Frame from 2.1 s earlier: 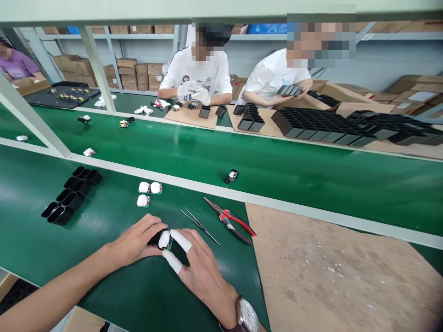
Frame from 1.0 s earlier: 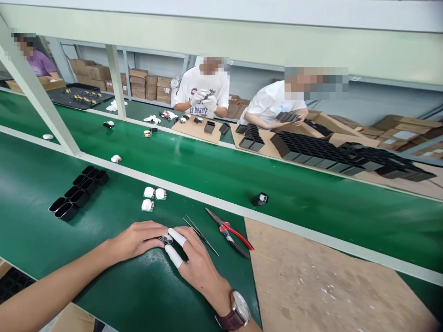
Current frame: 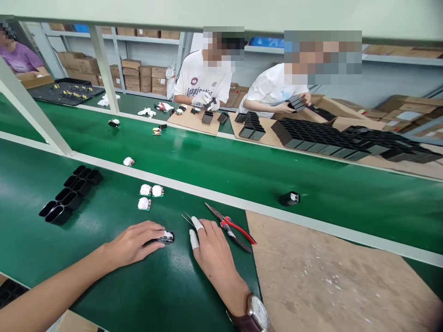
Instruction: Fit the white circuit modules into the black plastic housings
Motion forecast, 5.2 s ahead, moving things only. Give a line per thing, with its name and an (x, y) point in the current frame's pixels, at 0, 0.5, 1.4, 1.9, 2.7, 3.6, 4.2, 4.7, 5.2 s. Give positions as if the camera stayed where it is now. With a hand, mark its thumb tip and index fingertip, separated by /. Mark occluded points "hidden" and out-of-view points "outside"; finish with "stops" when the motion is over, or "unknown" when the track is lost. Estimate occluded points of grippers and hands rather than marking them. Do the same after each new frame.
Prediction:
black plastic housing: (165, 238) (158, 238) (175, 244) (176, 238) (239, 251) (228, 187) stops
white circuit module: (168, 236) (163, 235) (180, 240) (180, 236) hidden (231, 183) stops
metal tweezers: (190, 221) (171, 242) (178, 241) (195, 228) (206, 222) (211, 232) stops
white circuit module: (129, 161) (129, 161) (129, 161) (129, 161) (129, 161) (209, 180) (162, 234) (176, 245) (177, 242)
white circuit module: (26, 138) (26, 138) (26, 138) (26, 138) (26, 138) (26, 138) (26, 138) (138, 171) (134, 177)
left hand: (161, 246)/(166, 237) (157, 238)/(163, 226) (158, 242)/(167, 231) (157, 239)/(165, 227) (157, 208)/(154, 206) (203, 181)/(213, 174) (145, 173)/(147, 167) (136, 170)/(140, 168) (133, 180)/(140, 165)
right hand: (195, 231)/(190, 221) (185, 252)/(178, 257) (191, 252)/(183, 260) (202, 236)/(191, 233) (201, 227)/(194, 219) (202, 228)/(193, 218) (169, 240)/(163, 230) (186, 249)/(168, 233) (184, 244)/(172, 230)

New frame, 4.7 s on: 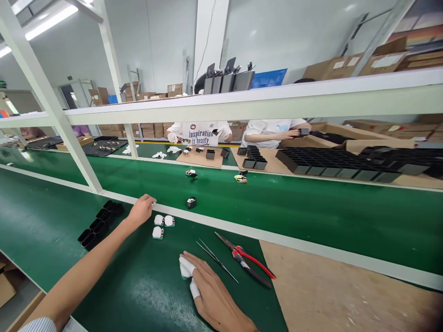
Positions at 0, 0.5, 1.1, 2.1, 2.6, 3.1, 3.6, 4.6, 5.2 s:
white circuit module: (186, 268) (186, 266) (186, 265) (188, 256) (186, 247) (190, 244) (183, 247) (179, 248) (180, 251)
white circuit module: (153, 202) (150, 208) (150, 222) stops
black plastic housing: hidden hidden (123, 207) (168, 246) (167, 246) (170, 261) (172, 254) (172, 263) (175, 260)
left hand: (152, 203)/(155, 201) (149, 211)/(155, 198) (121, 210)/(119, 210) (176, 275)/(171, 245) (171, 267)/(177, 243) (173, 285)/(181, 261) (173, 268)/(184, 249) (178, 281)/(189, 259) (171, 271)/(177, 270)
right hand: (198, 281)/(180, 260) (196, 274)/(183, 257) (191, 270)/(184, 261) (192, 272)/(187, 251) (195, 267)/(189, 253) (198, 265)/(193, 248) (192, 276)/(185, 257) (182, 280)/(181, 270) (189, 278)/(180, 267)

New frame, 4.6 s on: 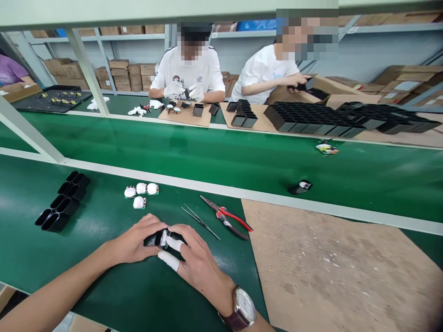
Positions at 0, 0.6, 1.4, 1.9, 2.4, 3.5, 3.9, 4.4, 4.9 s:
white circuit module: (163, 239) (163, 239) (171, 235) hidden hidden (140, 164) stops
black plastic housing: (155, 239) (158, 237) (163, 237) (164, 227) (125, 154) (141, 167) stops
cluster of black plastic housings: (63, 201) (63, 201) (63, 201) (63, 201) (63, 201) (63, 201) (63, 200) (80, 188) (91, 188)
left hand: (163, 248)/(174, 227) (155, 240)/(161, 239) (159, 244)/(166, 239) (157, 218)/(156, 219) (133, 153)/(131, 151) (67, 199)/(59, 188) (69, 211)/(66, 213) (101, 187)/(98, 193) (85, 177)/(88, 170)
right hand: (166, 249)/(165, 241) (174, 244)/(164, 236) (177, 240)/(172, 225) (182, 234)/(171, 223) (182, 237)/(171, 233) (177, 235)/(167, 229) stops

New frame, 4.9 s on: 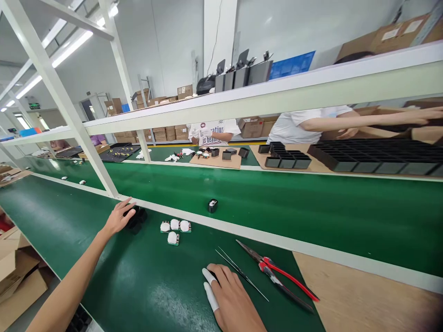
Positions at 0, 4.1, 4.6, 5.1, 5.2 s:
white circuit module: hidden hidden outside (238, 308) (229, 294)

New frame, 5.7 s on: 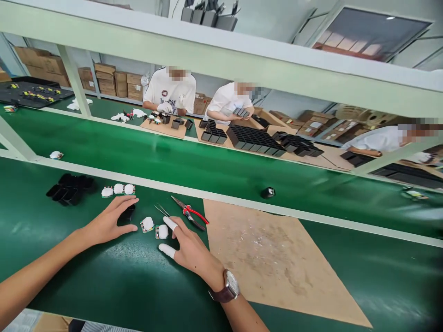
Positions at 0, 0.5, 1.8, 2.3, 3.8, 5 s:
black plastic housing: (127, 214) (127, 219) (131, 230) (132, 231) (141, 231) (144, 161)
white circuit module: (162, 231) (150, 209) (131, 224) (131, 224) (146, 221) hidden
left hand: (135, 224)/(138, 202) (138, 231)/(138, 223) (140, 243)/(146, 224) (143, 244)/(148, 228) (137, 247)/(144, 246) (139, 160)/(135, 160)
right hand: (163, 244)/(163, 221) (158, 234)/(152, 227) (153, 244)/(147, 230) (152, 243)/(146, 234) (148, 249)/(145, 237) (156, 238)/(151, 235)

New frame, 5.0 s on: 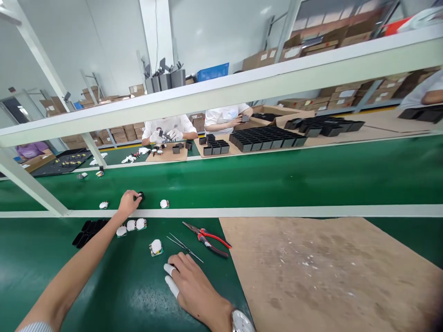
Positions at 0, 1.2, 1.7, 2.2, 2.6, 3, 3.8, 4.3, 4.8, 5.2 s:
black plastic housing: (139, 196) (152, 202) stops
white circuit module: (156, 247) (156, 247) (156, 247) (156, 247) (156, 247) (157, 262) (149, 261) (148, 264) (148, 268) (148, 269)
white circuit module: (164, 204) (174, 213) (158, 231) stops
black plastic housing: hidden hidden hidden hidden hidden (108, 247) (149, 265) (147, 266) (149, 275) (148, 277)
left hand: (145, 194)/(142, 196) (176, 216)/(180, 210) (142, 203)/(140, 198) (131, 240)/(133, 225) (98, 246)/(96, 240) (113, 254)/(109, 258) (150, 275)/(149, 245) (149, 274)/(150, 248) (152, 285)/(153, 253) (150, 284)/(153, 252)
right hand: (174, 278)/(168, 275) (177, 281)/(167, 274) (174, 276)/(166, 274) (172, 271)/(162, 257) (168, 259)/(161, 252) (169, 268)/(161, 258) (165, 271)/(156, 252) (163, 273)/(152, 258) (160, 281)/(156, 272) (159, 278)/(153, 268)

